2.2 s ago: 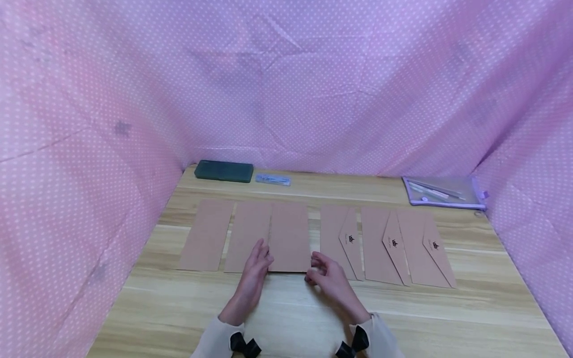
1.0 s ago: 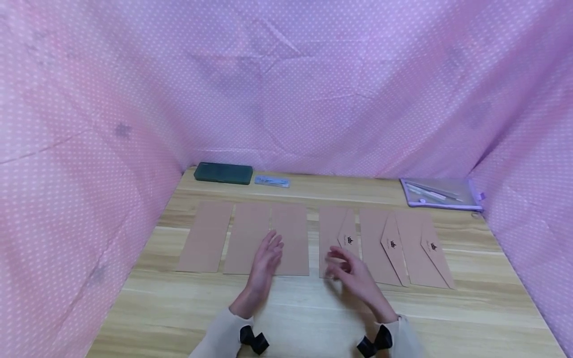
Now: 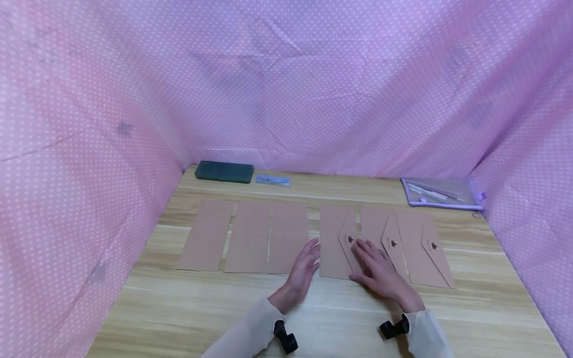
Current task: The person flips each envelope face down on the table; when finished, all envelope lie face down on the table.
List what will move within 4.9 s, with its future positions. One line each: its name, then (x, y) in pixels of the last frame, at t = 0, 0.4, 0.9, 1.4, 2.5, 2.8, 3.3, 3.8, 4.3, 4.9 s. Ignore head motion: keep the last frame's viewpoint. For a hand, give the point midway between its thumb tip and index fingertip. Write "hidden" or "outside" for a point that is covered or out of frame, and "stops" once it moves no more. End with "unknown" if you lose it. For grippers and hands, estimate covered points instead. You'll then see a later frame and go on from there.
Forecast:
brown paper envelope: (339, 243) (339, 243) (341, 241) (338, 239) (341, 239) (343, 239) (348, 240) (351, 243) (354, 243) (347, 238)
left hand: (316, 248) (311, 246) (311, 244) (310, 241) (323, 242) (329, 245) (331, 254) (329, 257) (330, 260) (326, 260)
right hand: (351, 262) (350, 264) (350, 262) (344, 249) (343, 241) (345, 241) (353, 243) (364, 249) stops

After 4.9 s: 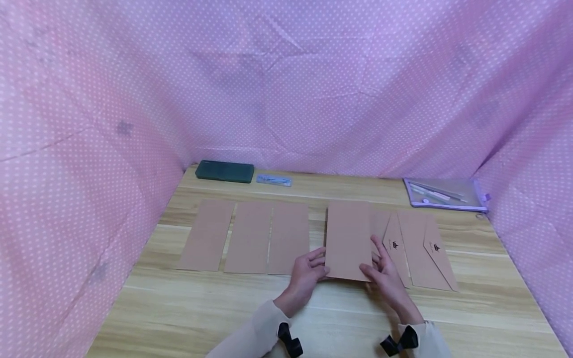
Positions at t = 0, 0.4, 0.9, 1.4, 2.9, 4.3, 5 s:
brown paper envelope: (348, 240) (337, 239) (334, 241) stops
left hand: (327, 262) (318, 261) (314, 261) (314, 260) (352, 252) (357, 250) (360, 248)
right hand: (367, 252) (358, 260) (355, 263) (356, 267) (404, 257) (400, 265) (394, 258)

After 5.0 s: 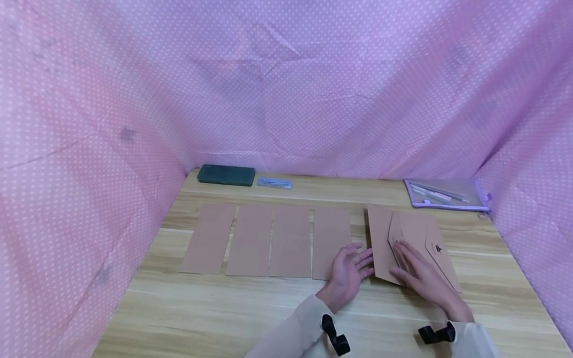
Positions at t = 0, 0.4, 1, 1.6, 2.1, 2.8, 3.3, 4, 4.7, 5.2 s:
brown paper envelope: (387, 247) (384, 245) (387, 245) (392, 246) (399, 250) (397, 248) (388, 245) (379, 249) stops
left hand: (360, 249) (363, 244) (374, 251) (379, 263) (380, 267) (375, 269) (367, 266) (362, 270) (365, 264) (365, 264)
right hand: (395, 258) (394, 251) (395, 248) (402, 250) (413, 258) (415, 260) (409, 260) (401, 272) stops

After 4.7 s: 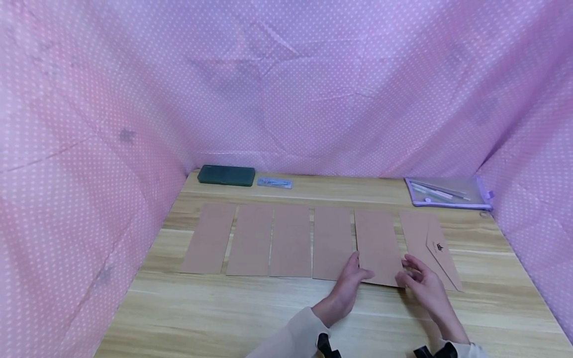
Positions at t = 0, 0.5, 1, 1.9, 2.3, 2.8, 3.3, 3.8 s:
left hand: (365, 264) (365, 263) (373, 260) (430, 276) (430, 273) (421, 266) (411, 262) (412, 261)
right hand: (403, 267) (402, 267) (423, 264) (447, 263) (443, 263) stops

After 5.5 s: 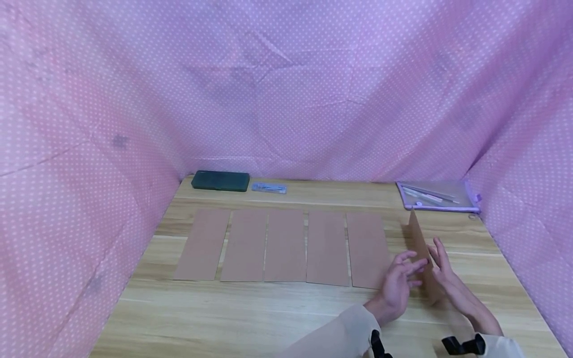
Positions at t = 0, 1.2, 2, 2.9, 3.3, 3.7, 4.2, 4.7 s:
brown paper envelope: (424, 256) (435, 259) (443, 266) (441, 266) (437, 263) (432, 261) (430, 261) (420, 256)
left hand: (417, 262) (430, 286) (422, 288) (420, 287) (417, 284) (415, 285) (417, 279) (408, 269)

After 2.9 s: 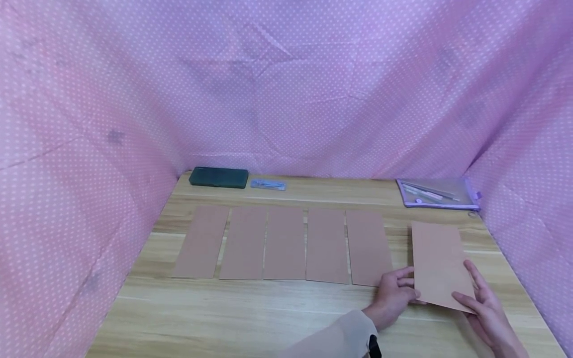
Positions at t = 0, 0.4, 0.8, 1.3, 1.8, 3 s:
brown paper envelope: (441, 265) (438, 262) (433, 260) (431, 259) (420, 254) (415, 251)
left hand: (420, 285) (418, 283) (415, 284) (418, 277) (409, 268) (404, 267)
right hand: (467, 280) (468, 286) (466, 296) (463, 292) (451, 283) (445, 274)

